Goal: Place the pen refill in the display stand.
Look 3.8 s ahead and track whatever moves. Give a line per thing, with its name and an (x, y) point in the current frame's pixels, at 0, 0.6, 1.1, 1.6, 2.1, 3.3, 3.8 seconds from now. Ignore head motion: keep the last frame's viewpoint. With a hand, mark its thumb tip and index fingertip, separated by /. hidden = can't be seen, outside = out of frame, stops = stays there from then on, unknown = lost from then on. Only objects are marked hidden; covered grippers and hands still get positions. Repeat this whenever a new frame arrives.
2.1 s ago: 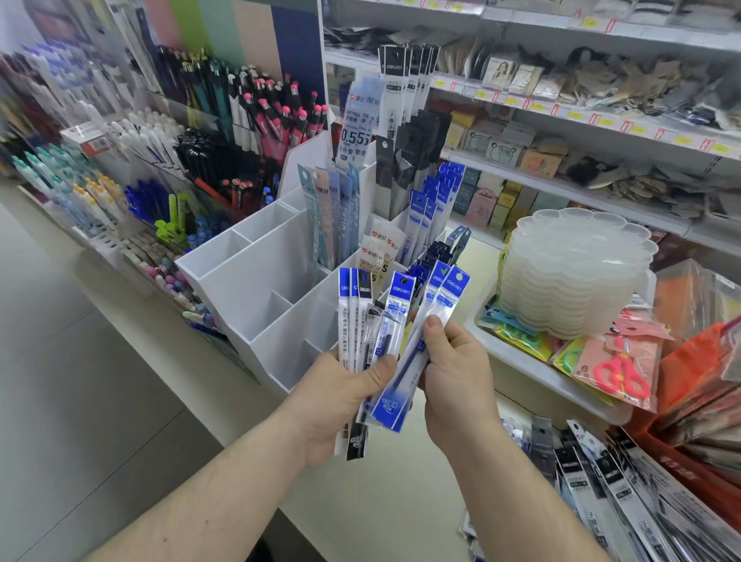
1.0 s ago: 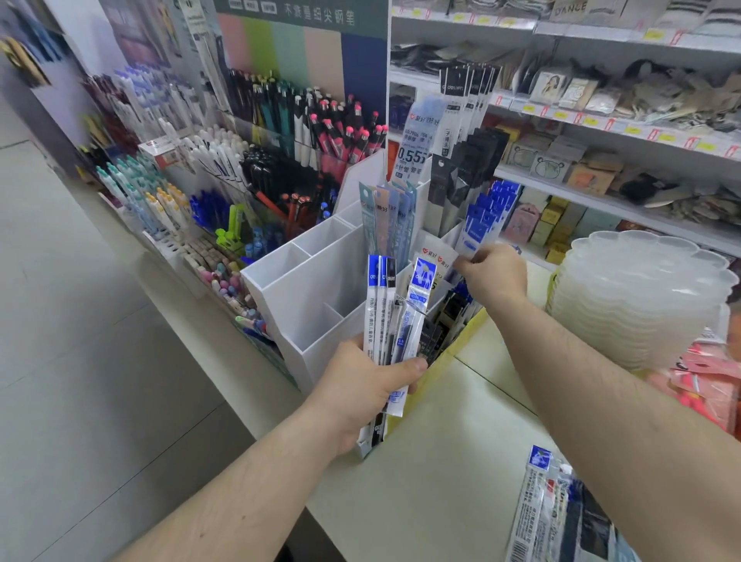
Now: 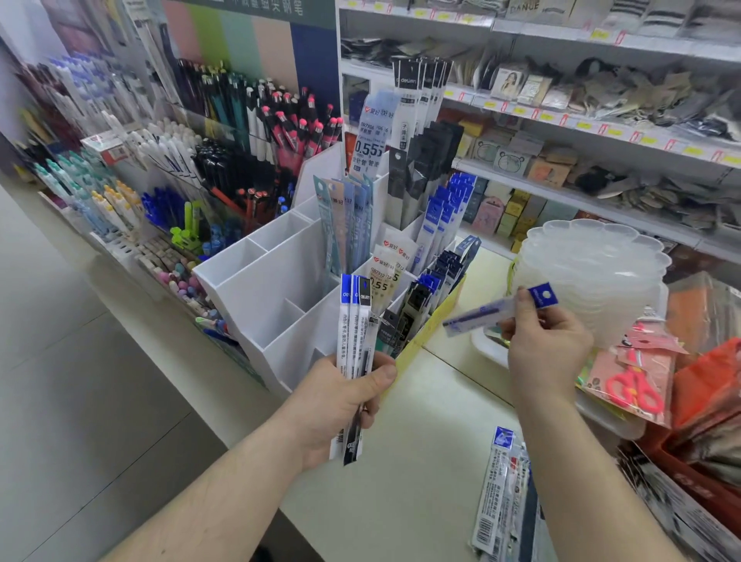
short blue-topped refill pack: (500, 309) (427, 303) hidden hidden hidden hidden hidden
black-ended refill pack: (362, 388) (364, 401) (381, 417) (438, 398) (443, 432) (423, 414) (435, 334)
bunch of blue and white refill packs: (347, 350) (352, 360) (365, 373) (382, 393) (379, 392) (391, 383) (350, 340)
left hand: (395, 372)/(391, 369) (394, 385)/(394, 380) (412, 393)/(408, 395) (406, 397)/(437, 396) (414, 401)/(419, 391) (427, 402)/(434, 392) (384, 349)/(392, 338)
right hand: (523, 289)/(513, 305) (421, 311)/(421, 323) (394, 378)/(399, 340) (467, 346)/(469, 363) (450, 352)/(432, 365) (431, 336)/(433, 341) (445, 311)/(445, 319)

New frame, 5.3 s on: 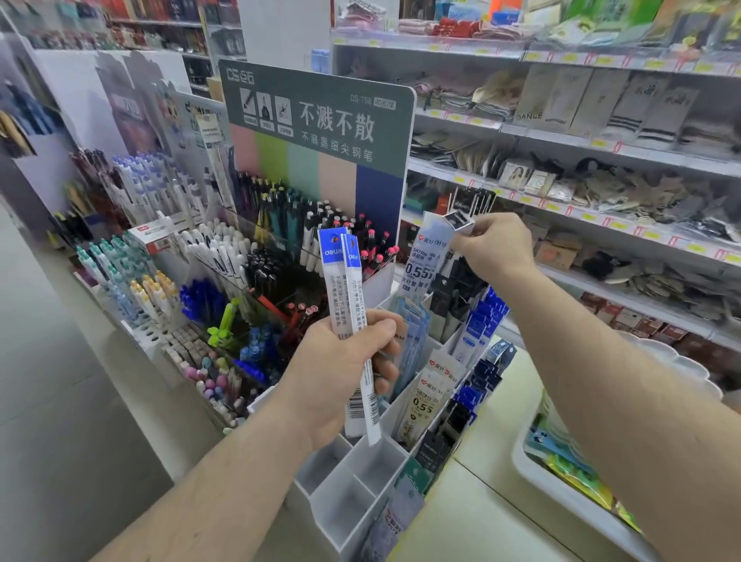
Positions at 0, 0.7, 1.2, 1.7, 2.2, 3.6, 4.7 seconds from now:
bunch of blue and white refill packs: (351, 324) (432, 403) (496, 508) (522, 535) (522, 523) (492, 511) (512, 495)
pale blue 0.5 refill pack: hidden hidden (499, 476) (503, 505) (476, 499) (443, 524) (425, 463)
left hand: (390, 327)/(404, 329) (488, 414)/(486, 415) (497, 550)/(514, 502) (500, 550)/(522, 519) outside/(522, 557) (488, 552)/(444, 544) (456, 526)/(430, 515)
right hand: (453, 235)/(461, 250) (490, 297)/(492, 308) (501, 477)/(496, 498) (513, 500)/(503, 493) (516, 490)/(504, 484) (551, 523)/(541, 519) (511, 480)/(511, 489)

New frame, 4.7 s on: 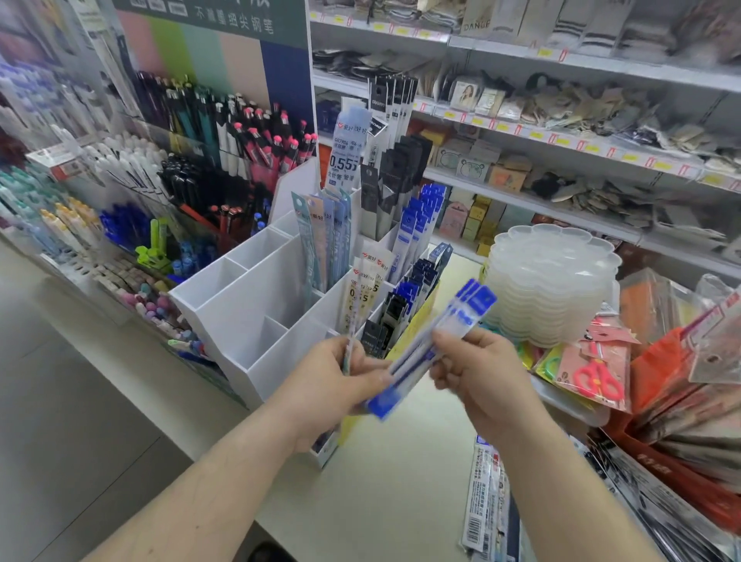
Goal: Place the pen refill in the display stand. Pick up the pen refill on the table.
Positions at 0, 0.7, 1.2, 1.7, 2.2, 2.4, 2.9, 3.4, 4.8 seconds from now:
bunch of blue and white refill packs: (432, 349) (417, 239) hidden hidden hidden hidden hidden hidden hidden
pale blue 0.5 refill pack: (352, 330) (326, 314) (330, 316) (361, 311) (428, 95) (370, 117) (343, 146) (340, 166) (340, 166)
bundle of mixed refill packs: (483, 498) (483, 498) (483, 498) (483, 498) (483, 498) (483, 498) (483, 498) (483, 498) (425, 468)
left hand: (385, 381)/(358, 371) (356, 351)/(333, 351) (331, 346)/(346, 333) (356, 347)/(377, 336) (295, 255)/(301, 233) (290, 259)/(295, 240) (283, 282)/(292, 261) (339, 329)/(348, 311) (445, 471)/(452, 439)
right hand: (432, 339)/(430, 344) (406, 236)/(406, 254) (399, 263)/(402, 258) (356, 300)/(348, 312) (422, 81)/(418, 106) (359, 103)/(365, 134) (320, 165)/(345, 185) (378, 285)/(377, 294) (456, 488)/(492, 459)

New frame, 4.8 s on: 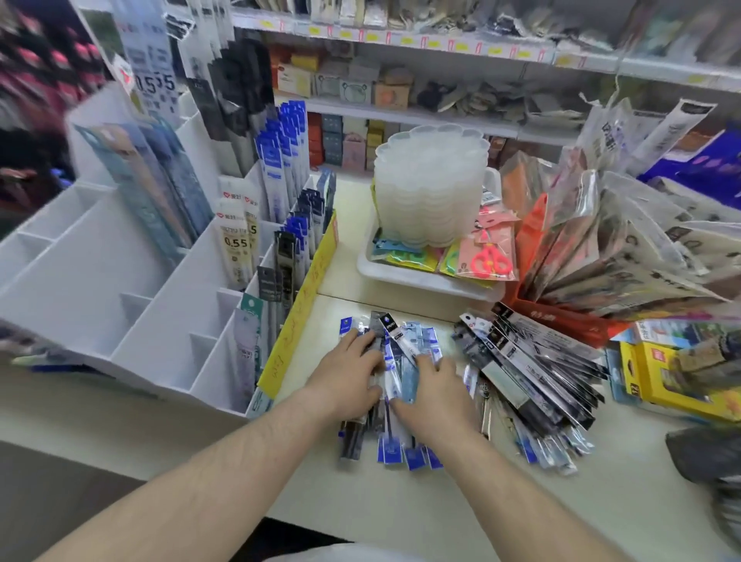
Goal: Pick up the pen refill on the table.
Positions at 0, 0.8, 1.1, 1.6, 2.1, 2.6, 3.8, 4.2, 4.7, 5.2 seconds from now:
bundle of mixed refill packs: (359, 388) (340, 361) (348, 359) (350, 362) (329, 361) (327, 346) (314, 356) (317, 369) (341, 378) (345, 382)
bundle of blue refill packs: (411, 388) (424, 374) (434, 374) (433, 377) (433, 377) (433, 377) (402, 381) (426, 375) (413, 375) (355, 388)
left hand: (379, 385)/(381, 355) (344, 390)/(336, 337) (389, 390)/(322, 330) (337, 374)/(335, 352) (343, 365)/(342, 341) (353, 351)/(329, 316) (337, 360)/(328, 351) (342, 367)/(336, 355) (375, 367)/(370, 372) (378, 359)/(374, 350)
right hand: (390, 395)/(417, 359) (426, 389)/(450, 342) (442, 392)/(458, 355) (439, 389)/(461, 351) (443, 385)/(453, 360) (347, 405)/(357, 346) (391, 419)/(440, 369) (428, 385)/(440, 367) (403, 393)/(398, 372) (340, 419)/(349, 370)

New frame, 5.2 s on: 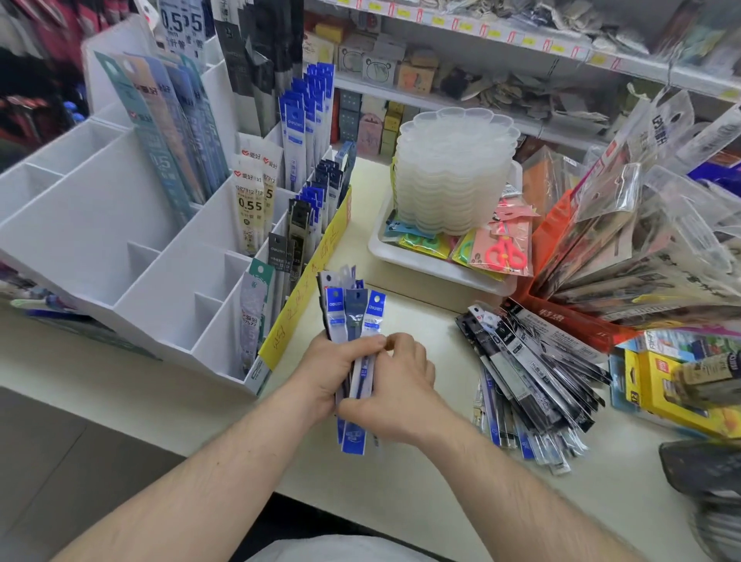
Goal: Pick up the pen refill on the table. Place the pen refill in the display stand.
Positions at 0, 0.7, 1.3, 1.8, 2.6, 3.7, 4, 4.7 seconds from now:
bundle of mixed refill packs: (351, 359) (312, 339) (331, 341) (209, 304) (80, 332) (87, 322) (147, 321) (260, 305)
lilac refill pack: (374, 397) (367, 391) (394, 361) (369, 348) (316, 310) (253, 319) hidden hidden
long blue-ended refill pack: hidden (326, 357) (349, 361) (241, 326) (126, 360) (134, 356) (184, 346) (332, 289)
dark navy refill pack: (354, 330) (320, 322) (334, 319) (210, 275) (80, 303) (81, 295) (133, 280) (271, 304)
left hand: (384, 340)/(381, 331) (348, 332)/(335, 318) (366, 327)/(348, 316) (254, 283)/(236, 258) (142, 305)/(99, 288) (148, 300)/(116, 273) (195, 290)/(190, 264) (308, 286)/(312, 285)
right hand: (341, 396)/(353, 348) (381, 401)/(383, 378) (357, 355)/(366, 357) (365, 323)/(336, 334) (309, 294)/(293, 303) (239, 342)/(255, 350) (269, 336)/(260, 351) (311, 290)/(303, 301)

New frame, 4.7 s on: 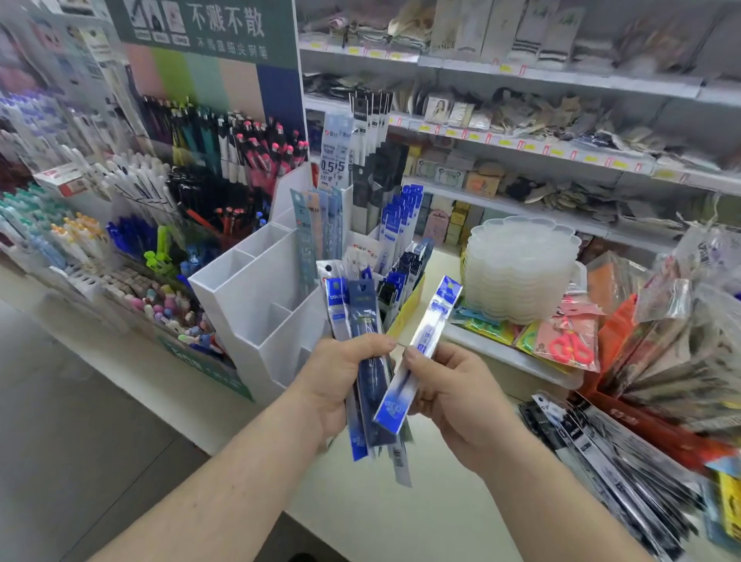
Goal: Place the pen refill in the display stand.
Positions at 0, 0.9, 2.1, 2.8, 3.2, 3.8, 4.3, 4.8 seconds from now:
bundle of mixed refill packs: (361, 359) (288, 288) (426, 352) (411, 409) (400, 401) (383, 395) (389, 393) (399, 389)
long blue-ended refill pack: (418, 353) (393, 229) hidden hidden hidden hidden hidden hidden
dark navy refill pack: (369, 359) (292, 287) (439, 367) (444, 396) (446, 384) (424, 363) (434, 365) (449, 347)
left hand: (400, 349)/(401, 349) (320, 282)/(317, 261) (462, 359)/(445, 345) (434, 401)/(440, 394) (407, 396)/(431, 391) (405, 382)/(412, 367) (403, 376)/(423, 366) (418, 378)/(432, 366)
right hand: (402, 353)/(395, 360) (387, 255)/(384, 259) (487, 388)/(444, 398) (422, 421)/(424, 413) (434, 399)/(420, 403) (402, 396)/(405, 382) (407, 387)/(419, 374) (432, 378)/(428, 370)

